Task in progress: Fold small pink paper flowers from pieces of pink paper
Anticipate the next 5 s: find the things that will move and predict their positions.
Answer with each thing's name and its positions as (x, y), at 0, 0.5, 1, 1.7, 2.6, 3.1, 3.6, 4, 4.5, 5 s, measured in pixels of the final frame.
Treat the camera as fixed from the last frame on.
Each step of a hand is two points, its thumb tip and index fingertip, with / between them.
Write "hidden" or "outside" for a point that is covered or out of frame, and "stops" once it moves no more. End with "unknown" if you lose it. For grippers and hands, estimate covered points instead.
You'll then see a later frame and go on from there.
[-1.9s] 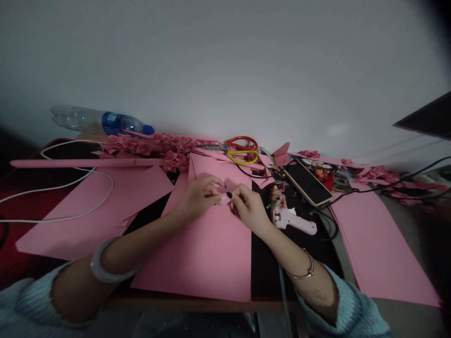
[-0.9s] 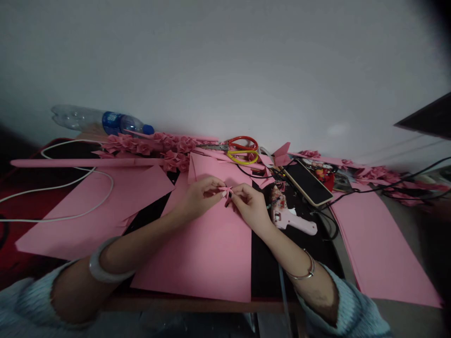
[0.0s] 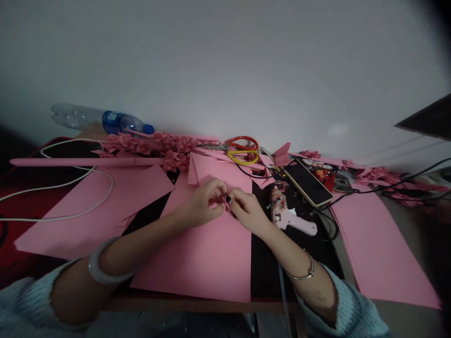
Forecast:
left hand: (221, 207)/(223, 198) (221, 206)/(226, 195) (222, 207)/(226, 194) (222, 207)/(227, 195) (223, 207)/(227, 196) (221, 200)/(219, 204) (223, 200)/(221, 208) (223, 199)/(214, 207) stops

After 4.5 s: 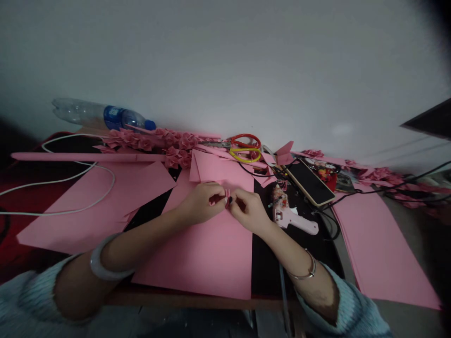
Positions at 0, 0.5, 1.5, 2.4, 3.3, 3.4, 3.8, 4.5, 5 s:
left hand: (222, 199)/(215, 205) (220, 198)/(217, 205) (227, 199)/(225, 206) (234, 200)/(223, 206) (233, 196)/(225, 205) (233, 194)/(226, 205) (232, 196)/(227, 205) (231, 191)/(229, 201) (234, 199)/(227, 207)
right hand: (232, 203)/(234, 208) (233, 201)/(230, 206) (233, 201)/(233, 207) (228, 199)/(233, 208) (229, 198)/(230, 206) (230, 196)/(234, 208) stops

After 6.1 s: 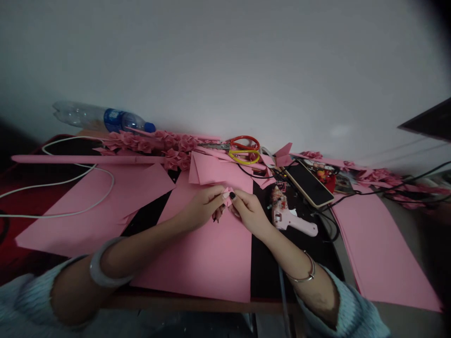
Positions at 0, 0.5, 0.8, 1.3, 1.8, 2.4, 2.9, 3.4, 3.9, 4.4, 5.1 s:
left hand: (230, 194)/(225, 206) (228, 193)/(223, 205) (228, 194)/(222, 208) (228, 196)/(222, 209) (230, 192)/(223, 210) (229, 187)/(223, 202) (231, 194)/(221, 205) (224, 191)/(220, 204) (222, 191)/(227, 197) (221, 192)/(229, 195) (225, 192)/(229, 190)
right hand: (230, 195)/(235, 210) (231, 196)/(223, 184) (231, 194)/(226, 195) (230, 194)/(240, 207) (235, 193)/(243, 206) (233, 198)/(244, 209) (230, 194)/(238, 208) (234, 191)/(235, 206) (233, 188)/(237, 203) (234, 189)/(234, 202) (230, 193)/(234, 198)

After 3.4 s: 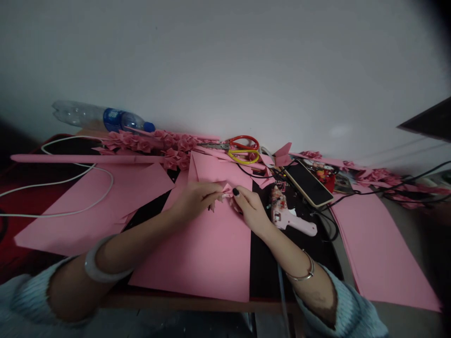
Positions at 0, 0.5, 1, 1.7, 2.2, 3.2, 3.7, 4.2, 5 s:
left hand: (223, 190)/(219, 204) (222, 190)/(227, 197) (221, 191)/(228, 194) (225, 192)/(228, 190) (230, 196)/(229, 185) (227, 195)/(225, 195) (229, 191)/(232, 192) (226, 193)/(229, 194) (230, 196)/(230, 196)
right hand: (233, 191)/(234, 206) (232, 187)/(236, 202) (233, 188)/(234, 202) (230, 192)/(234, 198) (232, 195)/(229, 190) (230, 195)/(233, 201) stops

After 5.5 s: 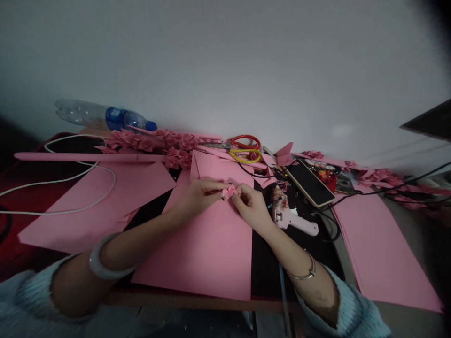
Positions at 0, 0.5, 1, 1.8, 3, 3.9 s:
left hand: (231, 193)/(236, 193) (231, 197)/(229, 196) (231, 194)/(232, 192) (234, 195)/(233, 191) (233, 194)/(228, 191) (233, 195)/(229, 204)
right hand: (231, 194)/(238, 202) (231, 198)/(238, 205) (232, 195)/(236, 202) (237, 189)/(240, 196) (234, 199)/(230, 194) (235, 198)/(229, 196)

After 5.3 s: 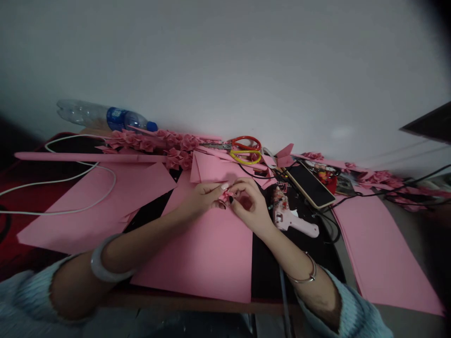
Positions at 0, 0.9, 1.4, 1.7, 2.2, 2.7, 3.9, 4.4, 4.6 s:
left hand: (232, 186)/(229, 198) (230, 188)/(227, 192) (232, 192)/(230, 196) (236, 194)/(233, 194) (236, 193)/(232, 193) (233, 191)/(229, 196) (229, 188)/(223, 198) stops

